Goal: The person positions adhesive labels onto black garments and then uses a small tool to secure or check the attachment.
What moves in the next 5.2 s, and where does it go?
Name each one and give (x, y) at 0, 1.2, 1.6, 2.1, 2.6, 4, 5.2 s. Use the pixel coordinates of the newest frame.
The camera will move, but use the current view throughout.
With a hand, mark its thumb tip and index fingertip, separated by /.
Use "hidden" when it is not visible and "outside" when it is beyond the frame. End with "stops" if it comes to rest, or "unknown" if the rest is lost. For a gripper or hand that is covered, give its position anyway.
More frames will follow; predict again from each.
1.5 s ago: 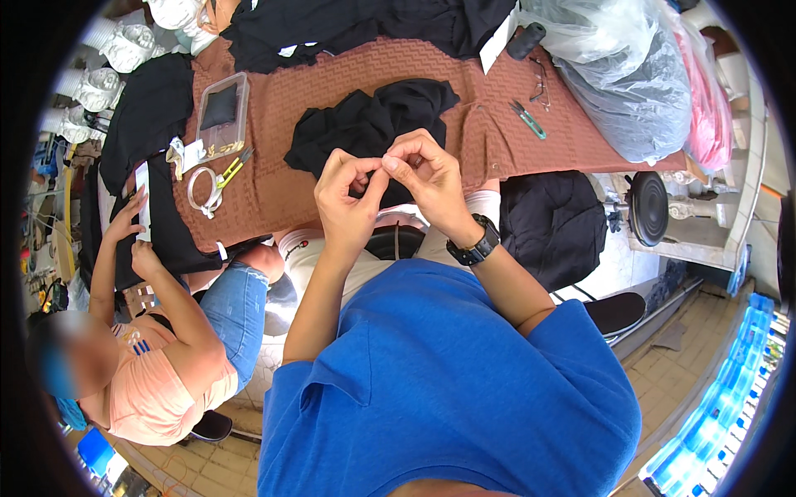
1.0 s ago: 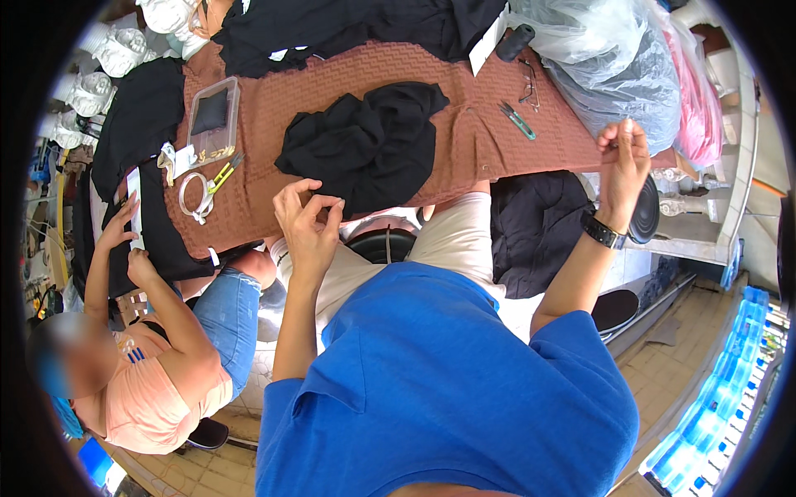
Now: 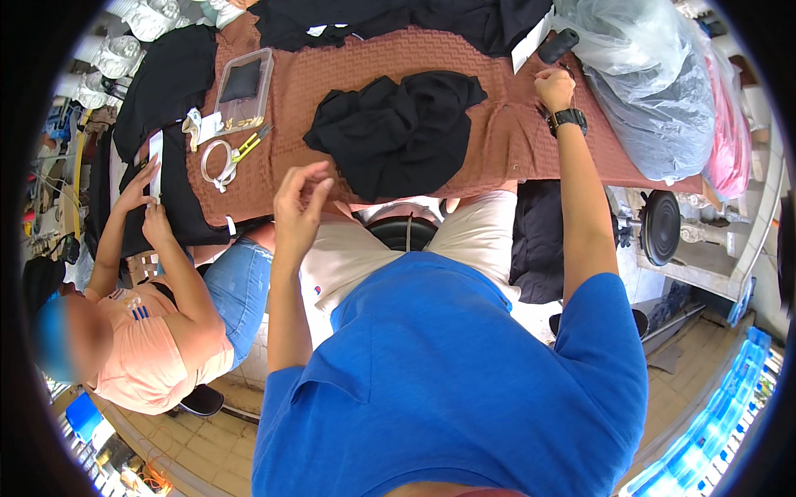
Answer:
black garment: (396, 132) (382, 106) (378, 123) (394, 132) (411, 174) (404, 130) (393, 121)
small white adhesive label: hidden (395, 40) hidden hidden hidden (440, 115) (442, 117)
left hand: (329, 182)/(329, 165) (243, 89)/(298, 80) (241, 142)/(278, 122) (255, 129)/(264, 118) (160, 181)/(167, 156) (282, 175)/(266, 167) (434, 136)/(433, 103)
right hand: (538, 78)/(536, 73) (481, 26)/(458, 33) (469, 102)/(454, 88) (540, 64)/(518, 68) (603, 118)/(587, 86) (524, 150)/(534, 135) (446, 114)/(448, 109)

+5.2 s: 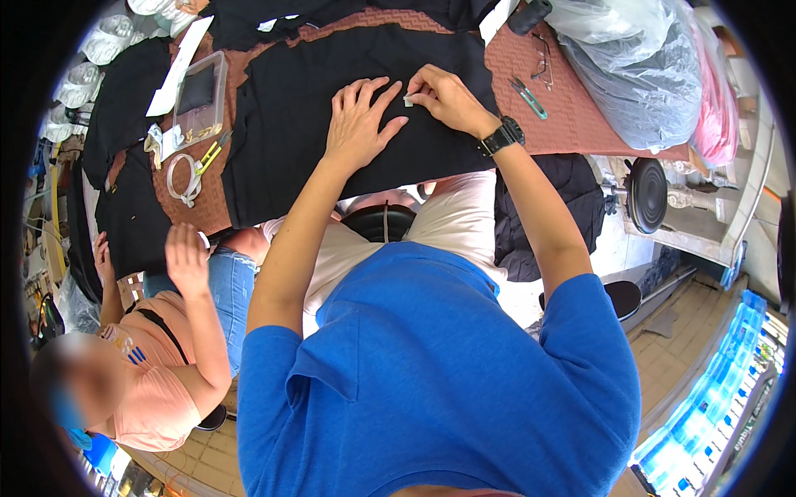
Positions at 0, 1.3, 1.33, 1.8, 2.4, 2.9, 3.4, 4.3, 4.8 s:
black garment: (348, 114) (348, 114) (348, 114) (348, 114) (348, 114) (348, 114) (348, 114) (348, 114) (325, 99)
small white adhesive label: (409, 99) (431, 85) (428, 87) (422, 91) (425, 90) (230, 95) (236, 77) hidden hidden
left hand: (402, 120)/(399, 86) (401, 110)/(396, 95) (401, 106)/(397, 93) (393, 110)/(388, 90) (332, 151)/(325, 137) (335, 148)/(321, 134) (339, 150)/(324, 134) (405, 123)/(401, 98) (347, 148)/(332, 135)
right hand: (413, 96)/(415, 90) (436, 90)/(443, 82) (433, 94)/(440, 84) (430, 107)/(434, 93) (429, 90)/(432, 88) (232, 96)/(237, 91) (229, 86)/(237, 79) (452, 88)/(459, 77) (326, 164)/(323, 150)

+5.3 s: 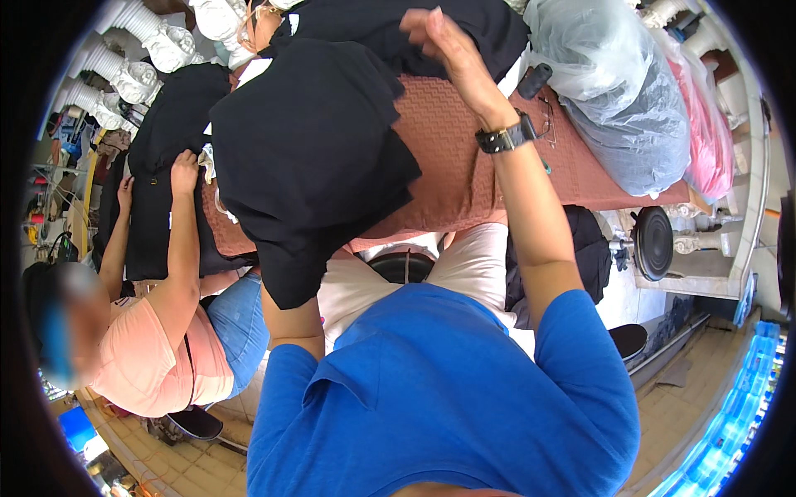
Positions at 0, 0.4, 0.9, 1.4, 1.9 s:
black garment: (311, 152) (396, 160) (380, 139) (365, 108) (354, 71)
left hand: (263, 166)/(288, 146) (262, 176)/(292, 161) (247, 119)/(254, 121) (184, 105)/(198, 103) (171, 54)/(178, 37)
right hand: (418, 27)/(395, 33) (466, 38)/(453, 51) (526, 49)/(506, 45) (528, 15)/(526, 12) outside

